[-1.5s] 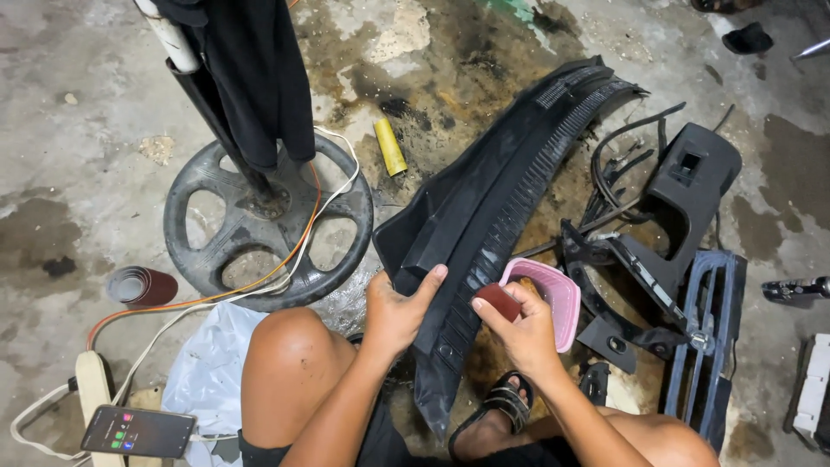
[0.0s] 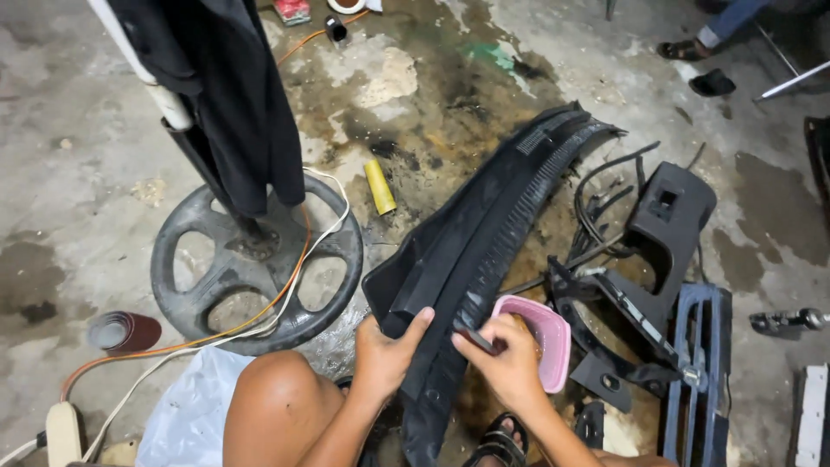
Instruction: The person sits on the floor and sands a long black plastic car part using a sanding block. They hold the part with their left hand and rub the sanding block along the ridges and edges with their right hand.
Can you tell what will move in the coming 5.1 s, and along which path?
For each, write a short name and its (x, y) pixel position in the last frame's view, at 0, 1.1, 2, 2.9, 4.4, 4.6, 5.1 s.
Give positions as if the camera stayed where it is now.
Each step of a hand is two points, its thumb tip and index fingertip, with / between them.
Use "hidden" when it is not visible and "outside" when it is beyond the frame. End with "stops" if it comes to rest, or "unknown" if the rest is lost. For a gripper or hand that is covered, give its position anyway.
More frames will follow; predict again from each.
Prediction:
long black plastic car cowl panel: (469, 253) (485, 245) (485, 243) (462, 253) (466, 260) stops
folded red-brown sandpaper pad: (477, 340) (471, 327) (472, 327) (505, 349) (473, 351) (476, 349) (491, 361)
left hand: (428, 312)/(424, 311) (431, 318)/(424, 313) (437, 320)/(427, 315) (422, 310)/(420, 305) (430, 319)/(422, 330) (433, 319)/(421, 340) (432, 315)/(397, 349)
right hand: (457, 335)/(490, 354) (449, 323)/(476, 338) (450, 322)/(475, 336) (494, 355)/(491, 348) (471, 361)/(456, 346) (473, 359)/(458, 345) (491, 368)/(475, 361)

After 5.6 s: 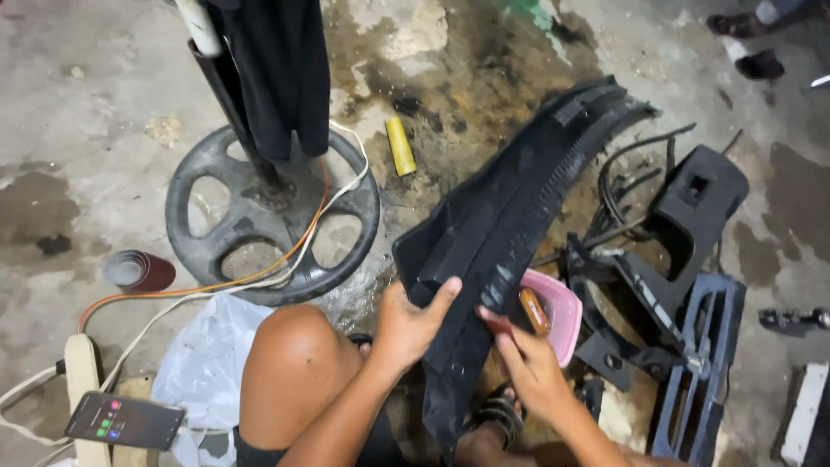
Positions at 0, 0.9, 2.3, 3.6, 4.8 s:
folded red-brown sandpaper pad: (499, 326) (503, 331) (598, 308) (586, 298) (630, 307)
left hand: (457, 280)/(427, 311) (453, 278)/(447, 278) (452, 277)/(441, 265) (451, 274)/(445, 267) (462, 281)/(449, 272)
right hand: (500, 336)/(483, 312) (509, 343)/(488, 311) (616, 313)/(588, 328) (591, 308)/(576, 300) (626, 311)/(643, 309)

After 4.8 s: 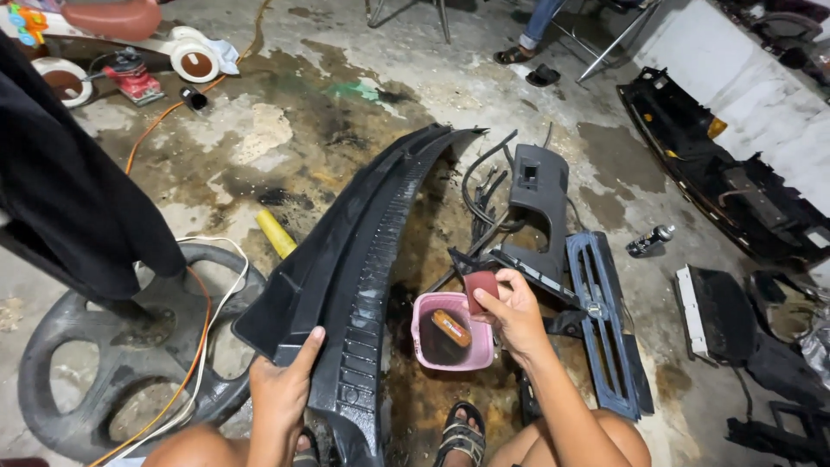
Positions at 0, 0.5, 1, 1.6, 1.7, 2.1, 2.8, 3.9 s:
long black plastic car cowl panel: (348, 266) (333, 256) (343, 251) (346, 258) (350, 266) (365, 276) (365, 280) (352, 274)
folded red-brown sandpaper pad: (481, 289) (459, 301) (435, 346) (450, 288) (437, 301) (403, 318) (392, 309) (428, 289)
left hand: (318, 329)/(312, 326) (311, 330)/(306, 330) (315, 356)/(302, 360) (334, 339)/(325, 329) (339, 337)/(333, 332) (354, 336)/(338, 338) (357, 337)/(345, 341) (343, 332)/(331, 337)
right hand: (478, 293)/(492, 286) (457, 304)/(459, 293) (457, 337)/(444, 337) (447, 291)/(446, 288) (436, 305)/(431, 297) (403, 324)/(396, 308) (392, 314)/(392, 306) (425, 296)/(421, 280)

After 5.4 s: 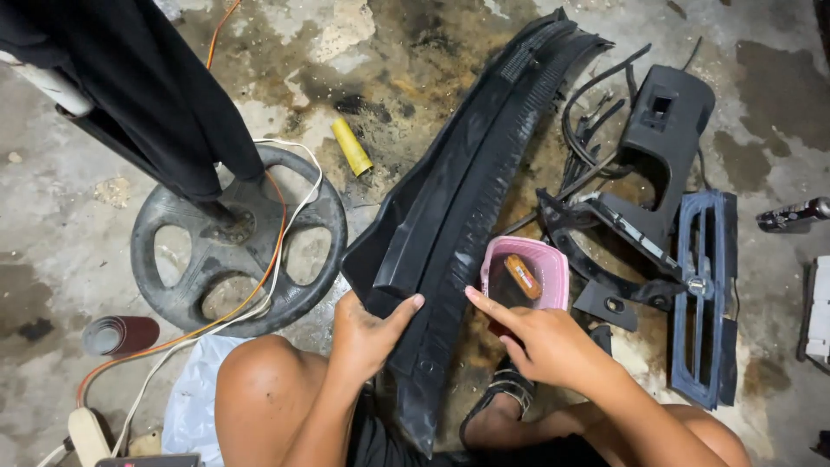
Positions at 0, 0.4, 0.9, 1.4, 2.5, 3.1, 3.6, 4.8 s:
long black plastic car cowl panel: (456, 195) (460, 195) (458, 198) (454, 206) (446, 206) (447, 208) (446, 211) (450, 218)
folded red-brown sandpaper pad: (501, 330) (488, 324) (485, 292) (475, 287) (486, 305) (479, 302) (483, 295) (482, 290)
left hand: (417, 297)/(403, 283) (420, 297)/(407, 286) (425, 286)/(403, 295) (428, 290)/(409, 294) (420, 295)/(401, 309) (423, 295)/(381, 319) (422, 293)/(381, 316) (425, 296)/(407, 298)
right hand: (504, 338)/(468, 289) (492, 333)/(461, 283) (479, 299)/(472, 282) (458, 289)/(469, 285) (495, 313)/(486, 300) (485, 300)/(477, 289) (479, 294)/(495, 285) (482, 296)/(476, 279)

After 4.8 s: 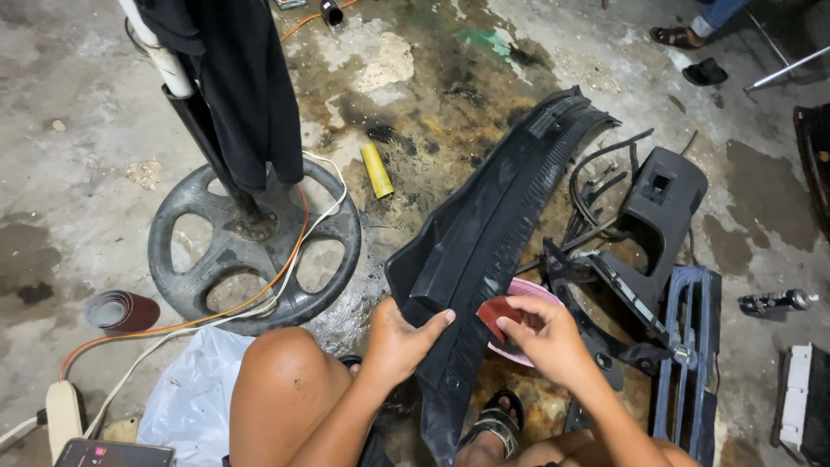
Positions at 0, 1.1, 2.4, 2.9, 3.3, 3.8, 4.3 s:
long black plastic car cowl panel: (482, 244) (469, 237) (469, 224) (468, 226) (467, 221) (476, 228) (464, 225)
folded red-brown sandpaper pad: (499, 317) (485, 305) (486, 311) (486, 314) (473, 302) (479, 301) (501, 296)
left hand: (450, 311)/(431, 312) (440, 305)/(428, 306) (437, 307)/(428, 297) (438, 307)/(427, 297) (435, 307)/(424, 297) (441, 305)/(430, 294) (435, 298)/(426, 281)
right hand: (499, 321)/(494, 305) (471, 308)/(496, 300) (466, 314)/(466, 303) (471, 314)/(495, 299) (462, 312)/(497, 284) (467, 308)/(500, 284) (493, 296)/(506, 289)

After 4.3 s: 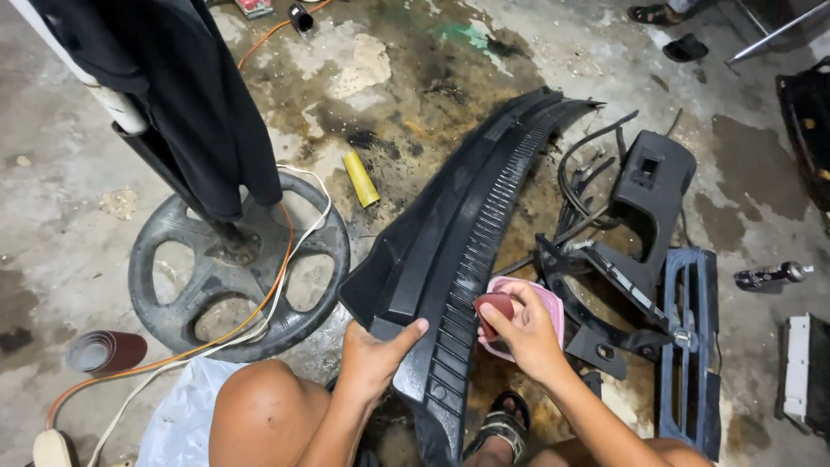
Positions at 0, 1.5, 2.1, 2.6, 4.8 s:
long black plastic car cowl panel: (449, 240) (456, 246) (463, 286) (428, 307) (457, 272)
folded red-brown sandpaper pad: (494, 307) (491, 322) (466, 377) (448, 401) (465, 410)
left hand: (425, 320)/(414, 301) (425, 332)/(409, 309) (404, 401)/(378, 354) (362, 445)/(310, 447) (441, 317)/(421, 264)
right hand: (485, 309)/(498, 299) (475, 320)/(481, 320) (445, 384)/(454, 379) (430, 411)/(440, 403) (450, 397)/(456, 420)

